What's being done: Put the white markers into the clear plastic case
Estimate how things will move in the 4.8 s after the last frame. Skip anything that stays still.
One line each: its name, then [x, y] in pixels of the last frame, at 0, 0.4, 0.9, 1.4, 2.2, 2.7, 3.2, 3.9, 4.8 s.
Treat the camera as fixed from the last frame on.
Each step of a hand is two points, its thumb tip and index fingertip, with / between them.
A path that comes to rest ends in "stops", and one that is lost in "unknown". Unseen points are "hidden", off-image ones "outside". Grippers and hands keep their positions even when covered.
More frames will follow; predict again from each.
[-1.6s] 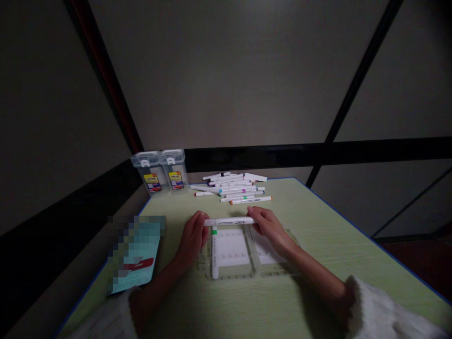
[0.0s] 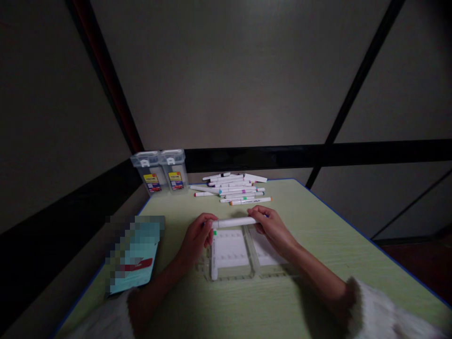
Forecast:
left hand: [214, 220]/[216, 223] [212, 217]/[217, 224] [213, 219]/[216, 229] stops
right hand: [248, 209]/[254, 220] [246, 212]/[253, 223] [246, 213]/[250, 224] [245, 215]/[250, 227] [245, 217]/[249, 227] [244, 215]/[252, 228] stops

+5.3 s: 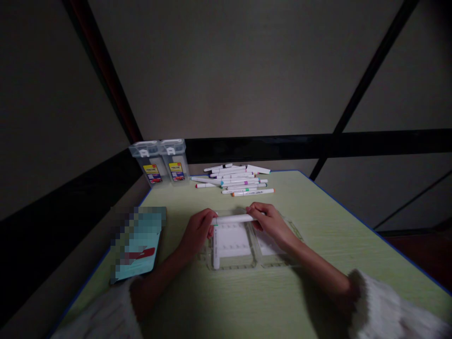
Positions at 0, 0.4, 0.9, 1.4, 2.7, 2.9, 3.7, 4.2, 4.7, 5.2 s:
right hand: [246, 208]/[254, 222] [246, 206]/[256, 221] [244, 207]/[250, 219] [243, 208]/[248, 217] [244, 208]/[246, 218] [245, 209]/[246, 219] stops

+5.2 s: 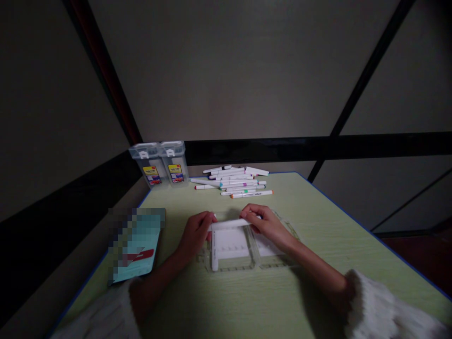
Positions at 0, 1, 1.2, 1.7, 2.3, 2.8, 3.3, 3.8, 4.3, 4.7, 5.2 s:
right hand: [239, 212]/[244, 223] [240, 214]/[244, 224] [240, 214]/[244, 222] [241, 211]/[247, 225] [241, 214]/[246, 226] [241, 212]/[251, 227] [241, 212]/[245, 222] [242, 212]/[247, 221] [241, 217]/[244, 223] [239, 221]/[241, 223] [241, 217]/[244, 223]

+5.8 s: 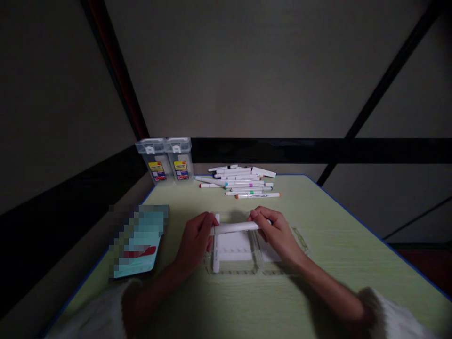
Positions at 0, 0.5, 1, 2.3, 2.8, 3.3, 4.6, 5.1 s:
white marker with blue ends: [239, 227] [240, 224] [239, 219] [220, 236] [221, 241] [225, 244] [221, 241] [221, 241]
left hand: [214, 216]/[216, 229] [216, 217]/[219, 227] [221, 224]/[221, 218] [218, 229]/[231, 227] [217, 233]/[234, 231] [219, 235]/[231, 232] [219, 230]/[230, 230] [217, 231]/[231, 225]
right hand: [251, 211]/[251, 226] [253, 209]/[253, 217] [254, 207]/[256, 208] [236, 235]/[227, 220] [236, 240]/[223, 231] [236, 241]/[223, 232] [238, 249]/[216, 240] [236, 249]/[216, 240]

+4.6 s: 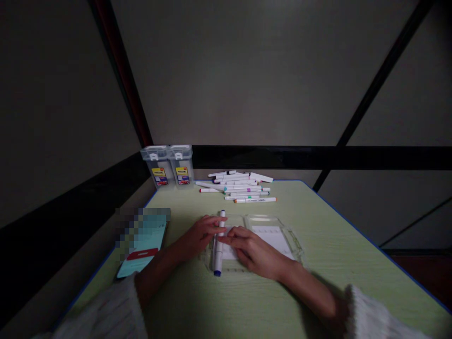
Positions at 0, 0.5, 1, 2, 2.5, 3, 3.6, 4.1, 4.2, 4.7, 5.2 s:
white marker with blue ends: [220, 243] [220, 243] [225, 242] [237, 211] [308, 196] [311, 203] stops
left hand: [219, 233]/[228, 233] [217, 234]/[230, 228] [215, 234]/[222, 216] [217, 234]/[223, 224] stops
right hand: [236, 250]/[215, 242] [234, 250]/[215, 241] [237, 249]/[216, 240] [243, 227]/[238, 222] [309, 203]/[309, 201] [315, 208]/[312, 203] [302, 202]/[301, 193] [280, 205]/[271, 199] [279, 205]/[271, 199] [276, 208]/[273, 206] [275, 201]/[274, 202]

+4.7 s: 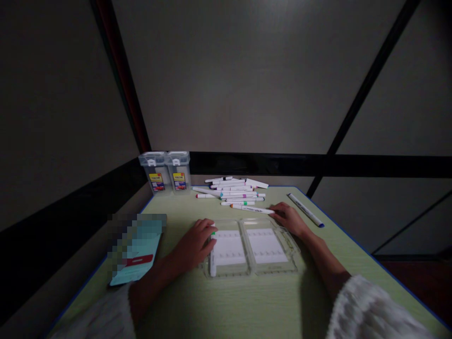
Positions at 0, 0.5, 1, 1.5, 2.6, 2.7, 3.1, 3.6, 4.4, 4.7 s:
white marker with orange ends: [253, 208] [252, 204] [239, 213] [237, 219] [231, 230] [229, 233] [226, 244] [225, 245] [220, 228] [233, 223]
left hand: [214, 241]/[220, 233] [215, 239]/[221, 232] [213, 231]/[211, 211] [215, 231]/[219, 229] [222, 250]/[228, 243] [217, 241]/[223, 236] [219, 236]/[226, 228] [219, 237]/[227, 228] [206, 216]/[203, 209] [209, 217]/[210, 225]
right hand: [272, 213]/[268, 211] [270, 207]/[269, 208] [262, 212]/[261, 212] [259, 212]/[255, 211] [228, 237]/[226, 228] [227, 241]/[223, 231] [223, 251]/[217, 238] [223, 251]/[216, 237] [231, 237]/[226, 232] [245, 214]/[247, 227]

